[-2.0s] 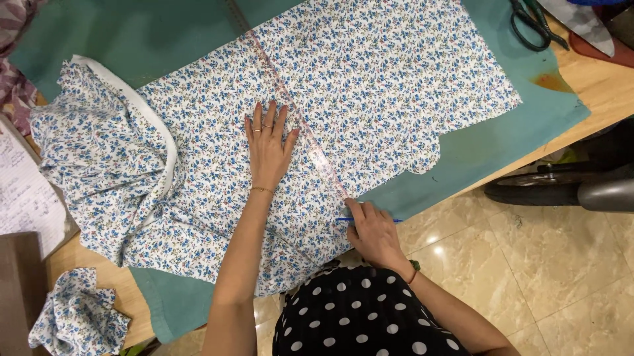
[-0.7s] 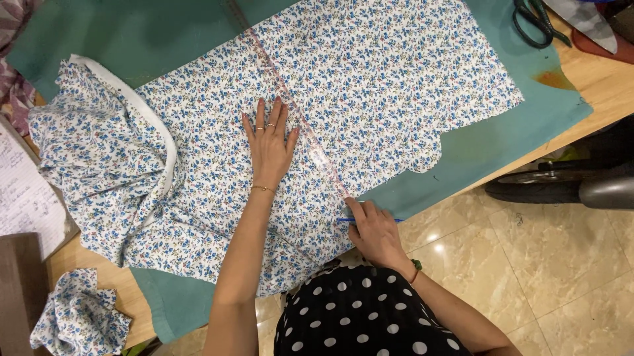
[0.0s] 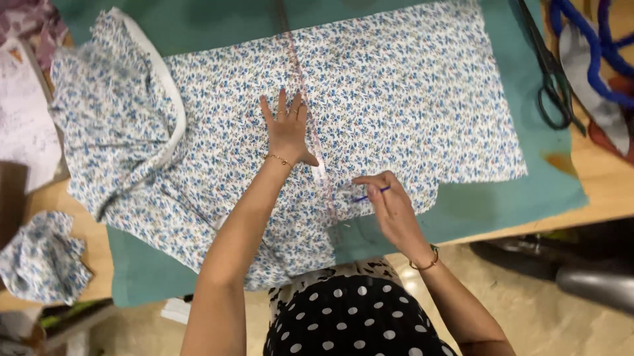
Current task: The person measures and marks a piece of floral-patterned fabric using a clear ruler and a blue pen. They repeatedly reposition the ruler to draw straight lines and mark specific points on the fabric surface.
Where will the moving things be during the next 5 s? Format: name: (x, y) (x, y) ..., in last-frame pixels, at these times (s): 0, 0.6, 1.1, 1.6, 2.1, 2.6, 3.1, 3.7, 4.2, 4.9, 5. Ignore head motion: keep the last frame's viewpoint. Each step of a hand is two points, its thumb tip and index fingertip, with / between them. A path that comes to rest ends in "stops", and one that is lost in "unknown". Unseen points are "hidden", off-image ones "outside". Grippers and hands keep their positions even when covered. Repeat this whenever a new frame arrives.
clear plastic ruler: (306, 119) (303, 123) (301, 115) (301, 111) (303, 113) (302, 112) (302, 112) (303, 109) (301, 110) (296, 103) (298, 103)
blue pen: (371, 194) (334, 115) (316, 87) (309, 73) (346, 173) (345, 170) (327, 110) (348, 182) (333, 107) (300, 24) (304, 66)
left hand: (317, 169)/(298, 102) (309, 174)/(295, 105) (311, 172)/(296, 105) (314, 171)/(296, 104) (312, 167)/(297, 104) (319, 182)/(315, 174) (323, 183)/(319, 173) (321, 184)/(319, 171) (306, 148)/(294, 101) (310, 154)/(292, 95) (309, 154)/(293, 94)
right hand: (368, 186)/(355, 181) (335, 105)/(330, 115) (313, 73)/(311, 85) (307, 72)/(304, 75) (345, 176)/(339, 175) (344, 167)/(340, 169) (324, 105)/(320, 113) (345, 181)/(341, 181) (329, 100)/(327, 110) (294, 15)/(296, 30) (304, 64)/(305, 74)

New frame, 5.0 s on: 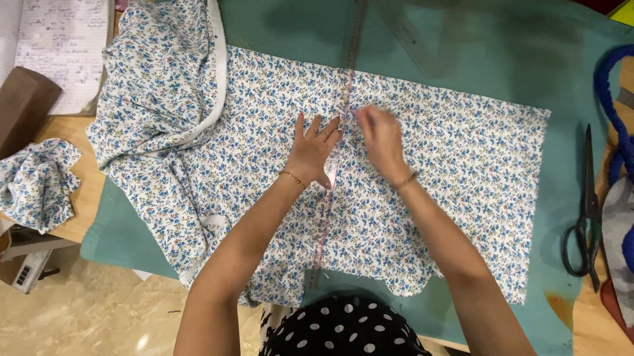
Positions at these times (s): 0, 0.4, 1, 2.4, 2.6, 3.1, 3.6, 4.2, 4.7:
clear plastic ruler: (338, 141) (339, 150) (348, 153) (348, 144) stops
blue pen: (359, 114) (391, 169) (328, 209) (322, 205) (332, 158) (334, 135) (331, 157) (342, 95) (345, 99)
left hand: (326, 192)/(336, 131) (342, 197)/(340, 170) (378, 255)/(350, 222) (379, 249)/(350, 217) (375, 224)/(343, 196) (374, 191)/(342, 156) (355, 185)/(352, 181) (376, 167)/(346, 134) (376, 163)/(344, 129)
right hand: (359, 113)/(357, 120) (390, 169)/(384, 172) (322, 207)/(328, 208) (314, 208)/(318, 208) (323, 159)/(331, 163) (324, 132)/(332, 134) (325, 152)/(330, 152) (331, 89)/(339, 96) (336, 92)/(344, 97)

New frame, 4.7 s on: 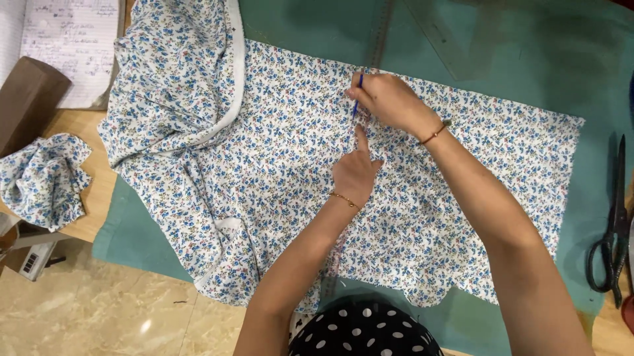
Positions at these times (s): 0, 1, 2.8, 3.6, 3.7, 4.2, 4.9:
clear plastic ruler: (359, 143) (359, 150) (363, 150) (392, 180) (392, 189) (367, 204) (402, 223)
blue pen: (358, 97) (412, 183) (351, 295) (392, 334) (388, 351) (383, 353) (375, 355)
left hand: (385, 162)/(354, 126) (368, 199)/(356, 172) unknown
right hand: (349, 90)/(357, 94) (408, 184)/(400, 186) (318, 274)/(342, 274) (373, 317)/(370, 302) (375, 335)/(372, 320) (360, 354)/(381, 339) (364, 333)/(387, 324)

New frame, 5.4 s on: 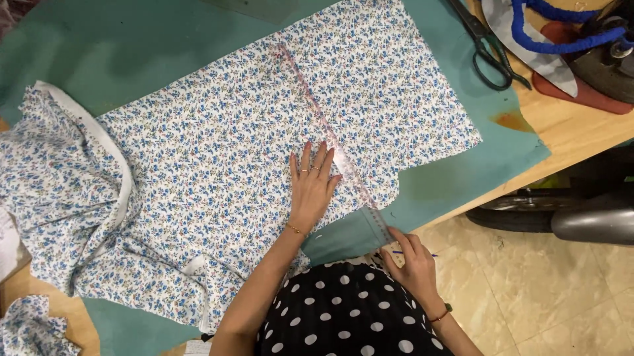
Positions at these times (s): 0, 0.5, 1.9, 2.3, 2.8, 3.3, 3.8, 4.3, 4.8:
clear plastic ruler: (333, 144) (332, 141) (331, 135) (332, 135) (335, 141) (319, 134) (287, 229) (361, 218) (345, 137)
blue pen: (413, 253) (405, 255) (407, 253) (406, 255) (410, 256) (426, 269) (449, 253) (514, 166) (503, 142)
left hand: (340, 176)/(330, 150) (342, 176)/(332, 148) (342, 175)/(333, 150) (342, 177)/(333, 150) (342, 175)/(333, 149) (340, 190)/(331, 153) (288, 237)/(272, 212) (330, 243)/(313, 228) (385, 229)/(372, 216)
right hand: (383, 249)/(391, 227) (383, 249)/(388, 228) (385, 251)/(389, 230) (384, 250)/(387, 231) (383, 251)/(393, 228) (397, 260)/(408, 240) (412, 260)/(413, 241) (466, 190)/(462, 172) (480, 139)/(482, 120)

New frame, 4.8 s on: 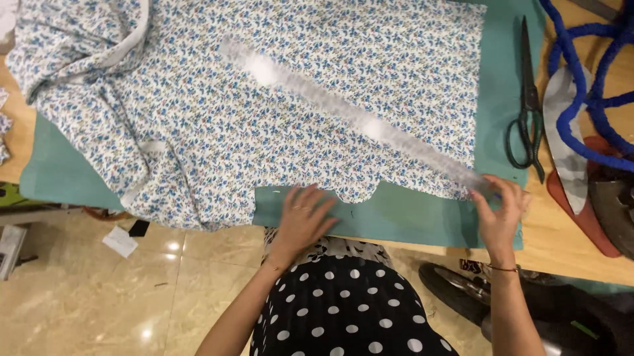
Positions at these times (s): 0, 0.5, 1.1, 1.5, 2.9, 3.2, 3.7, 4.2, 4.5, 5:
clear plastic ruler: (357, 119) (357, 165) (350, 169) (347, 169) (361, 167) (368, 167) (359, 168) (363, 166) (362, 167) (369, 170)
blue pen: (483, 209) (488, 188) (481, 180) (480, 181) (529, 206) (543, 203) (527, 212) stops
left hand: (335, 217)/(331, 197) (319, 207)/(308, 190) (305, 193)/(276, 169) (305, 192)/(277, 169) (308, 190)/(284, 166) stops
right hand: (467, 196)/(480, 180) (452, 192)/(459, 173) (444, 189)/(448, 169) (441, 190)/(446, 170) (504, 183)/(523, 181) (523, 188)/(538, 187) (503, 191)/(519, 189) (508, 190)/(521, 189) (502, 191)/(521, 188) (502, 193)/(520, 194)

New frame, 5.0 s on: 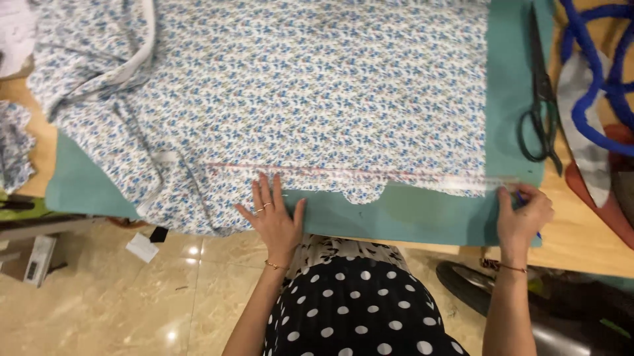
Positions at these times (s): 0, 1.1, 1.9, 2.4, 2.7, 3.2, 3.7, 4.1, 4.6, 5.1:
blue pen: (527, 210) (524, 214) (518, 207) (446, 154) (307, 155) (256, 158) (251, 157) (247, 159) (256, 154) (299, 156)
left hand: (302, 198)/(274, 177) (304, 200)/(277, 178) (306, 201)/(278, 177) (302, 200)/(282, 177) (303, 202)/(286, 175) (298, 206)/(279, 171) (304, 211)/(285, 178) (304, 213)/(286, 173) (304, 214)/(287, 174) (316, 214)/(303, 176)
right hand: (500, 192)/(519, 192) (499, 193)/(520, 188) (495, 186)/(519, 179) (456, 141)/(439, 134) (317, 151)/(311, 153) (254, 158)/(255, 157) (248, 156)/(250, 158) (244, 157)/(249, 159) (254, 153)/(254, 156) (293, 154)/(296, 155)

